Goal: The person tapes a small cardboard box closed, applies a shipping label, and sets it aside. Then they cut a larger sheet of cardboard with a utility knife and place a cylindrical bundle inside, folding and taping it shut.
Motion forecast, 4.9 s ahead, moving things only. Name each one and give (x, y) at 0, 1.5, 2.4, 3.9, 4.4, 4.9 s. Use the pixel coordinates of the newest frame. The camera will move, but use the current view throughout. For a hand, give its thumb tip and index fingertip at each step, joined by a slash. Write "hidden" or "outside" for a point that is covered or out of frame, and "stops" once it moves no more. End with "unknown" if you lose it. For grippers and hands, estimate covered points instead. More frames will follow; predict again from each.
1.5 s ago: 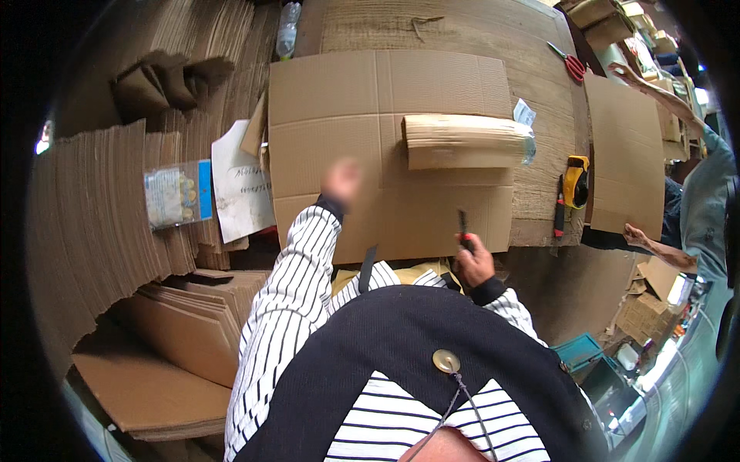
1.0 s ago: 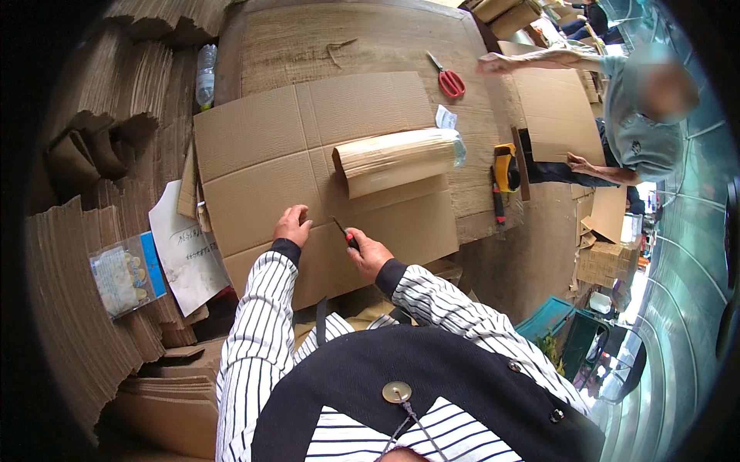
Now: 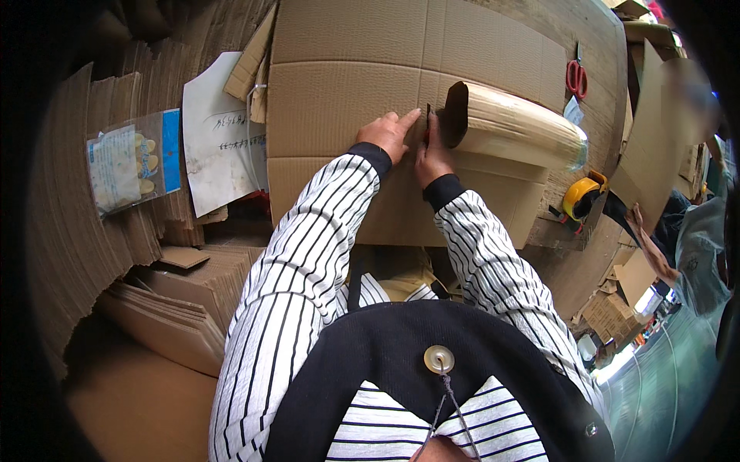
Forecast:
red and black utility knife: (428, 127) (481, 174) (470, 169) (462, 178) stops
left hand: (403, 147)/(416, 112) (398, 126)/(393, 114) (387, 123)/(381, 111) (382, 111)/(377, 102) (384, 102)/(378, 89) (384, 103)/(376, 86)
right hand: (420, 143)/(432, 115) (471, 183)/(472, 183) (461, 183)/(465, 182) (453, 188)/(456, 189) stops

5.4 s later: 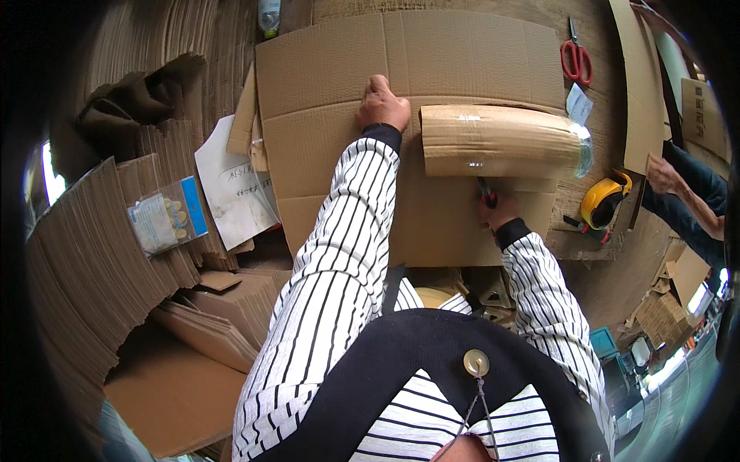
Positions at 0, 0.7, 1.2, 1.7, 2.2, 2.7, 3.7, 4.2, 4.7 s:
red and black utility knife: (487, 194) (482, 212) (486, 219) (491, 208) (487, 188) (483, 170) (492, 188) (484, 209) (421, 69)
left hand: (394, 99)/(383, 86) (391, 59)/(373, 48) (389, 35)/(368, 24) (396, 115)/(385, 96) (401, 135)/(386, 119) (401, 179)/(388, 162) (411, 203)/(394, 183) (389, 104)/(369, 81) (373, 139)/(348, 114)
right hand: (479, 201)/(484, 204) (474, 217)/(479, 219) (476, 221)/(480, 226) (480, 215)/(484, 217) (475, 196)/(480, 196) (472, 184)/(477, 185) (481, 196)/(485, 196) (471, 222)/(472, 218) (417, 80)/(424, 53)

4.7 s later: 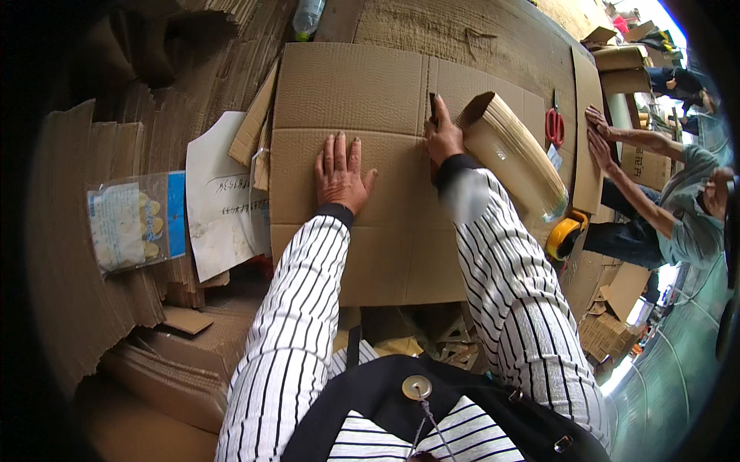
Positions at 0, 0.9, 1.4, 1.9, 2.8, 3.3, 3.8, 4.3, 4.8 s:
red and black utility knife: (434, 113) (435, 69) (436, 88) (442, 102) (434, 162) (425, 194) (425, 193) (421, 222) (412, 265)
right hand: (428, 123)/(439, 99) (433, 75)/(437, 58) (439, 99)/(436, 86) (436, 114)/(438, 92) (431, 178)/(436, 147) (430, 212)/(427, 181) (429, 207)/(425, 177) (422, 237)/(423, 208) (412, 282)/(414, 254)

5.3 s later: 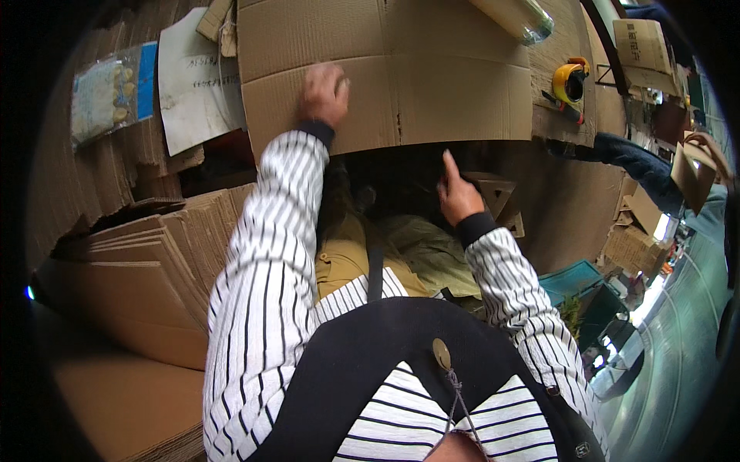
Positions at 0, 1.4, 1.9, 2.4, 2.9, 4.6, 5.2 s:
red and black utility knife: (444, 178) (404, 104) (409, 159) (454, 68) (448, 70) (532, 94) (603, 41)
large creased cardboard sheet: (387, 49) (389, 45) (390, 51) (396, 31) (467, 27) stops
narrow three-panel cardboard piece: hidden hidden hidden hidden (278, 35) outside outside
left hand: (349, 86)/(344, 76) (360, 130)/(366, 131) (355, 131)/(364, 141) (342, 121)/(343, 126) (275, 133)/(269, 132) (287, 148)/(274, 132) (424, 149)/(443, 131)
right hand: (442, 188)/(448, 156) (408, 115)/(408, 92) (416, 188)/(412, 179) (436, 89)/(458, 64) (428, 93)/(455, 61) (508, 106)/(518, 88) (537, 10)/outside

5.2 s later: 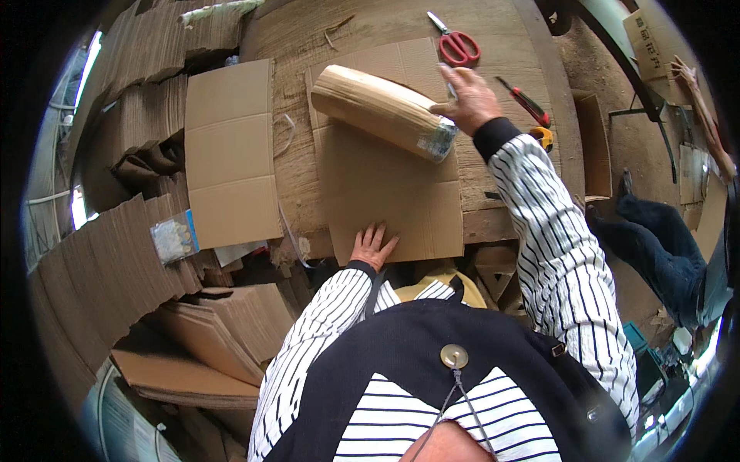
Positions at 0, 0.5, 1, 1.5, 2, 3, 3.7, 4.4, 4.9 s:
cylindrical cardboard bundle: (384, 111) (373, 145) (361, 152) (385, 141) (389, 155) (370, 161) (384, 165) (391, 160) (393, 160)
large creased cardboard sheet: (387, 159) (387, 159) (387, 159) (387, 159) (387, 159) (387, 159) (380, 142) stops
left hand: (381, 252)/(395, 236) (376, 258)/(387, 238) (338, 188)/(335, 188) (367, 171)/(372, 160) (355, 176)/(359, 168) (356, 182)/(364, 168) (374, 183)/(373, 154) (387, 188)/(396, 131) (389, 187)/(398, 131)
right hand: (434, 110)/(441, 63) (414, 152)/(383, 131) (399, 171)/(375, 137) (412, 147)/(406, 136) (441, 138)/(445, 132) (418, 155)/(425, 134) (440, 212)/(438, 192) (427, 191)/(424, 183) (430, 189)/(426, 182)

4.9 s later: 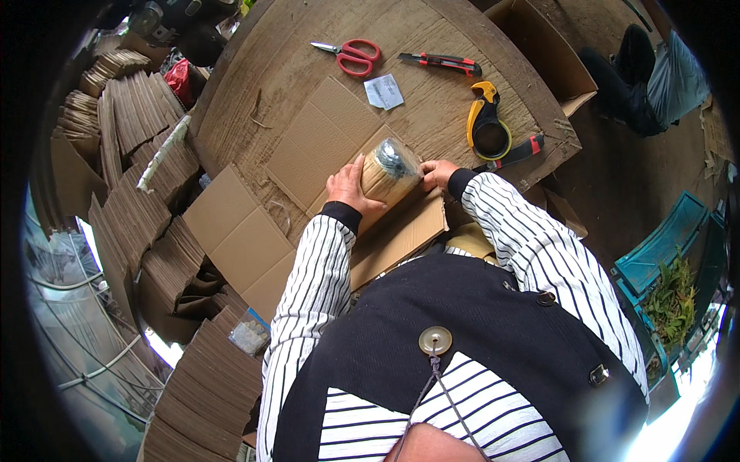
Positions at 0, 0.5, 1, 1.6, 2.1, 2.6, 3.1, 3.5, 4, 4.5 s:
cylindrical cardboard bundle: (372, 182) (372, 182) (376, 179) (377, 179) (370, 174) (357, 191) (354, 186) (361, 168) (352, 176) (346, 180)
left hand: (382, 208)/(360, 156) (382, 208)/(362, 155) (383, 206)/(363, 155) (385, 206)/(364, 156) (382, 201)/(363, 155) (381, 217)/(371, 181) (365, 211)/(370, 180) (360, 202)/(360, 175) (357, 203)/(357, 174) (380, 190)/(381, 169)
right hand: (421, 184)/(415, 178) (424, 185)/(418, 178) (425, 188)/(421, 179) (448, 200)/(429, 173) (413, 195)/(388, 177) (405, 190)/(390, 178) (399, 190)/(385, 177) (385, 188)/(373, 171) (376, 183)/(370, 170) (374, 183)/(378, 168)

